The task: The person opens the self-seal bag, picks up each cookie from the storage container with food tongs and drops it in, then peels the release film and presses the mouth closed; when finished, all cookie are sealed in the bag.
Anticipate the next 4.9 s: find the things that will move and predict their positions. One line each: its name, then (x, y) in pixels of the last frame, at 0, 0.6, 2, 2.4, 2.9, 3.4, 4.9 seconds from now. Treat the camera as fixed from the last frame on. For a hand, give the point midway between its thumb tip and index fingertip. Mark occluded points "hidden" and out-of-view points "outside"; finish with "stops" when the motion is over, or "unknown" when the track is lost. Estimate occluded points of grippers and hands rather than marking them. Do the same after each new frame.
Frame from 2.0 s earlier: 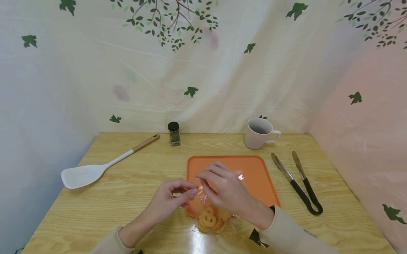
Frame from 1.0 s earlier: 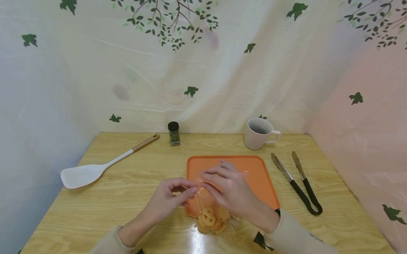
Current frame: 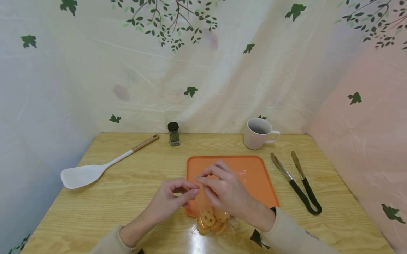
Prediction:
thin clear release film strip: hidden hidden hidden hidden hidden (233, 166) (278, 164)
right hand: (200, 181) (198, 178) (201, 167) (202, 170) (205, 170) (223, 157) (287, 144)

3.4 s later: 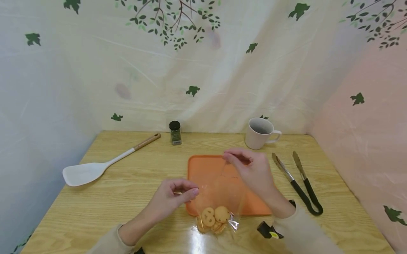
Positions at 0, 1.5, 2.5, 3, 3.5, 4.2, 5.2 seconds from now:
thin clear release film strip: (234, 166) (279, 164) (285, 194) (281, 189) (282, 187) stops
right hand: (225, 156) (288, 144) (275, 177) (274, 174) (276, 172) (276, 166) (236, 182)

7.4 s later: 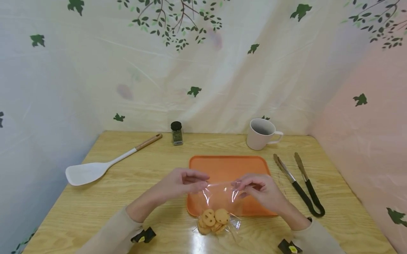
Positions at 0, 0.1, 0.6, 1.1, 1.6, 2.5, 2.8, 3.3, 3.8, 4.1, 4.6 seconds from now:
left hand: (207, 181) (210, 185) (206, 187) (205, 187) (207, 188) (204, 189) (201, 189) (202, 185) (208, 206) (210, 212) (211, 215)
right hand: (240, 190) (240, 190) (243, 190) (249, 183) (213, 188) (228, 189) (239, 188) (244, 185) (236, 213) (231, 216) (227, 216)

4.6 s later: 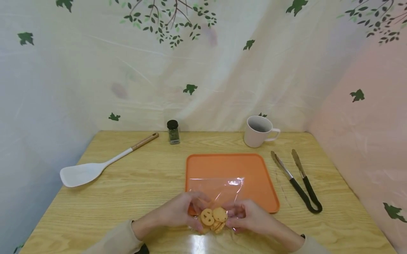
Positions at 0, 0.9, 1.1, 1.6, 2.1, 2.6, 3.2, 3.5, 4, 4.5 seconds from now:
clear self-seal bag of cookies: (215, 205) (205, 182) (191, 172) (171, 172) (160, 174) (153, 171) (155, 175) (156, 177) (154, 181) (151, 181)
left hand: (208, 214) (192, 190) (180, 177) (160, 174) (152, 177) (147, 175) (148, 177) (147, 179) (144, 181) (139, 182)
right hand: (224, 215) (214, 194) (203, 182) (179, 179) (166, 181) (159, 178) (161, 176) (162, 179) (163, 182) (166, 183)

